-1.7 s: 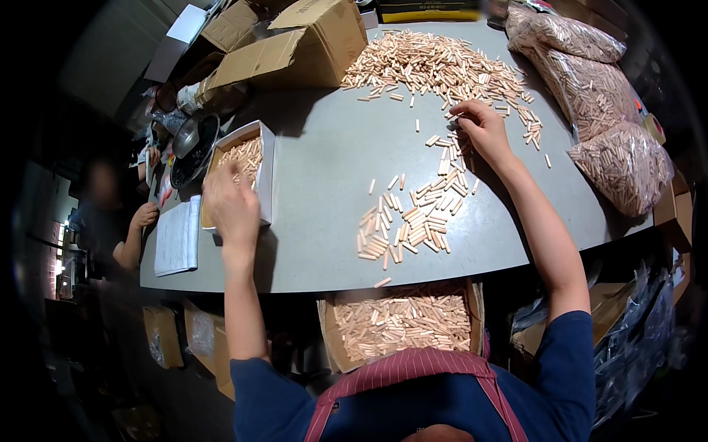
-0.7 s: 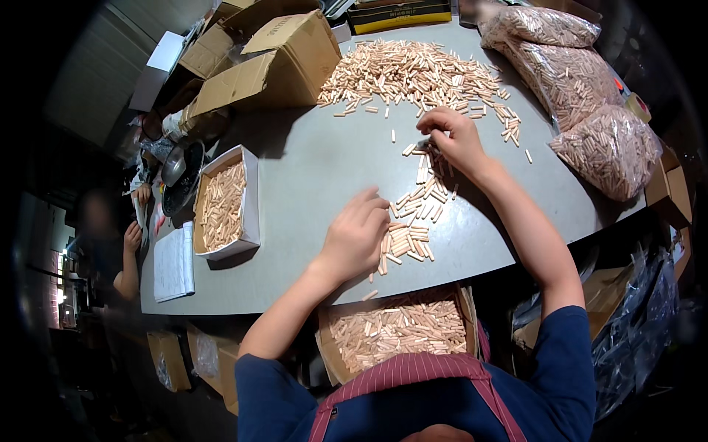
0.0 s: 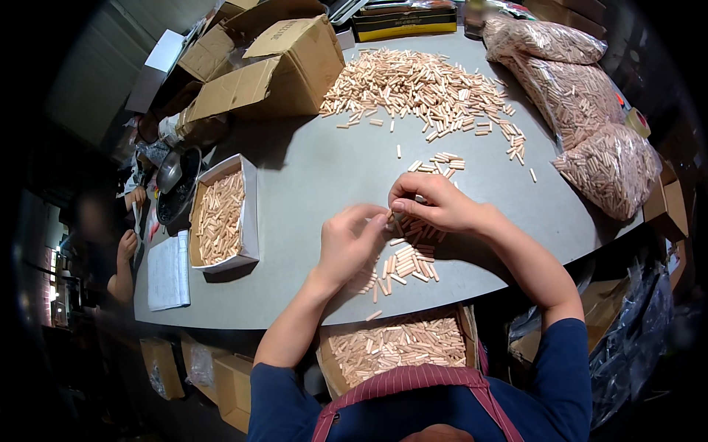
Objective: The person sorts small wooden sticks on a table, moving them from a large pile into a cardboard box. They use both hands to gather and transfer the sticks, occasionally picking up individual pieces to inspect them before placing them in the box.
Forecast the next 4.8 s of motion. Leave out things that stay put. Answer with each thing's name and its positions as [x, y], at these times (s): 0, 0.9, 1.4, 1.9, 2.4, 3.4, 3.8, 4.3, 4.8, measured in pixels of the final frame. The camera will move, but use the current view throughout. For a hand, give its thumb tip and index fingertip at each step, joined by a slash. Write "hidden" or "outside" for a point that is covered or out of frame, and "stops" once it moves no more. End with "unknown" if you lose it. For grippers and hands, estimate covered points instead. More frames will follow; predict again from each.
small wooden stick: [391, 215] [390, 229] [382, 220] [214, 211] hidden hidden hidden hidden hidden
left hand: [382, 218]/[384, 215] [386, 234]/[388, 232] [374, 223]/[384, 229] [221, 202]/[233, 207] [317, 238]/[318, 213] [297, 276]/[305, 255] [345, 297]/[326, 257] [350, 300]/[350, 267] [384, 311]/[379, 257]
right hand: [394, 208]/[396, 203] [394, 226]/[394, 220] [391, 216]/[391, 213] [434, 141]/[433, 137] [437, 150]/[427, 135] [445, 145]/[433, 135] [450, 140]/[439, 128] [447, 143]/[434, 132] [447, 143]/[434, 134]

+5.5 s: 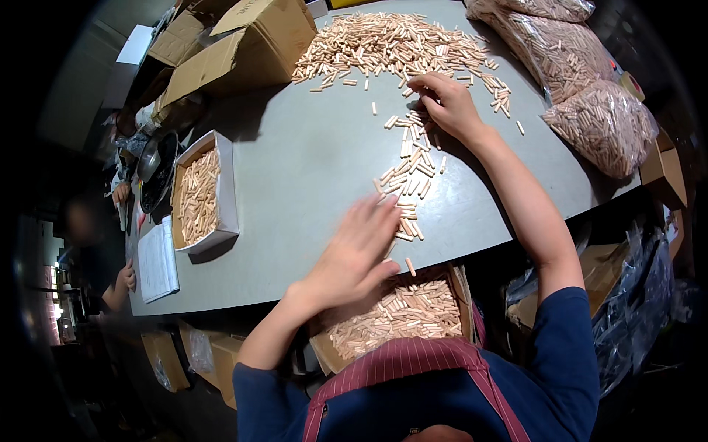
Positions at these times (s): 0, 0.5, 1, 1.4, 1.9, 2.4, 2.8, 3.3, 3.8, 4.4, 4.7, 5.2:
bunch of small wooden sticks: [405, 193] [399, 201] [394, 202] [402, 190] [408, 175] [410, 163] [410, 163] [410, 163] [404, 165] [387, 191] [381, 198] [386, 200]
small wooden stick: hidden hidden hidden hidden hidden hidden hidden [412, 128] [301, 131] hidden hidden hidden
left hand: [394, 270]/[395, 211] [372, 298]/[363, 235] [304, 224]/[319, 200] [353, 259]/[373, 237] [403, 266]/[416, 224] [373, 309]/[393, 291] [386, 207]/[381, 171] [417, 140]/[410, 128] [292, 135]/[286, 136] [209, 194]/[202, 184] [312, 173]/[313, 147] [380, 151]/[385, 125]
right hand: [425, 95]/[411, 85] [421, 97]/[408, 87] [424, 98]/[410, 86] [423, 100]/[409, 91] [423, 97]/[409, 86] [425, 95]/[410, 87] [438, 74]/[432, 64] [440, 76]/[430, 72] [392, 104]/[387, 113] [358, 234]/[335, 187] [385, 113]/[371, 104] [406, 87]/[401, 91]

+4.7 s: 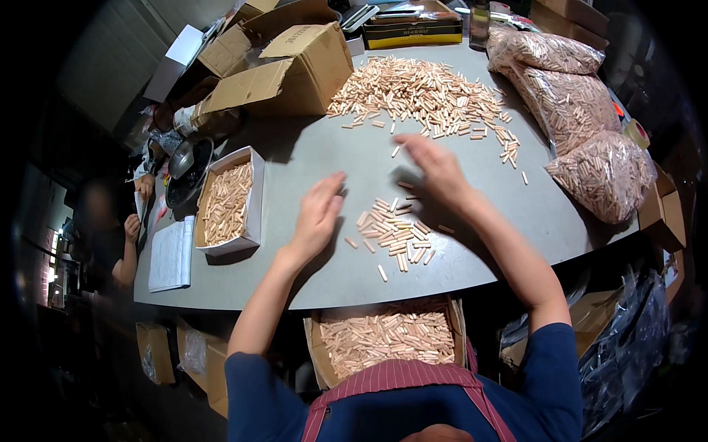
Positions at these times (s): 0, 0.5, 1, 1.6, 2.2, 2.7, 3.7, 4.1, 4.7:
left hand: [338, 201]/[342, 178] [400, 190]/[407, 167] [351, 186]/[365, 171] [372, 283]/[376, 235] [353, 286]/[353, 251] [355, 247]/[355, 243] [354, 256]/[365, 224] [319, 258]/[325, 230] [372, 269]/[378, 226]
right hand: [408, 157]/[398, 147] [429, 134]/[425, 137] [432, 135]/[428, 136] [435, 135]/[431, 135] [434, 137]/[431, 137] [434, 141]/[431, 138] stops

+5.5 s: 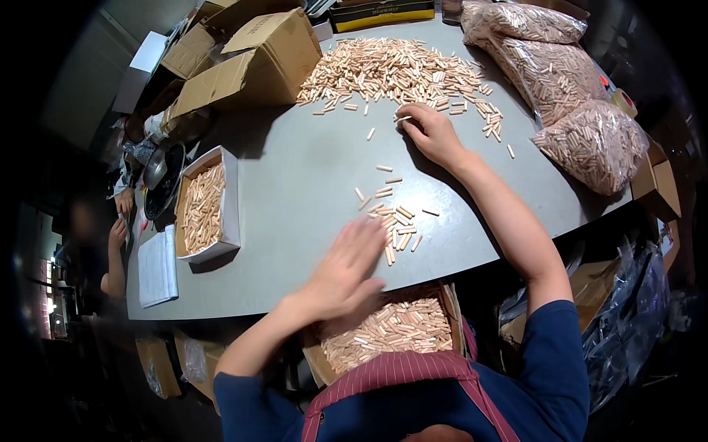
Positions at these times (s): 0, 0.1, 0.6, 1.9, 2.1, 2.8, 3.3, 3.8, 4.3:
bunch of small wooden sticks: [389, 224] [390, 221] [372, 233] [366, 249] [366, 250] [370, 254] [371, 259] [371, 254] [381, 319]
left hand: [377, 281]/[382, 232] [401, 272]/[410, 218] [381, 291]/[376, 231] [353, 201]/[377, 194] [376, 205]/[399, 196] [404, 238]/[414, 240] [365, 260]/[387, 252] [367, 219]/[393, 224] [392, 306]/[415, 307]
right hand: [405, 123]/[401, 115] [405, 122]/[402, 112] [402, 130]/[398, 122] [390, 126]/[386, 132] [388, 127]/[385, 132] [393, 121]/[388, 131] [391, 128]/[387, 131] stops

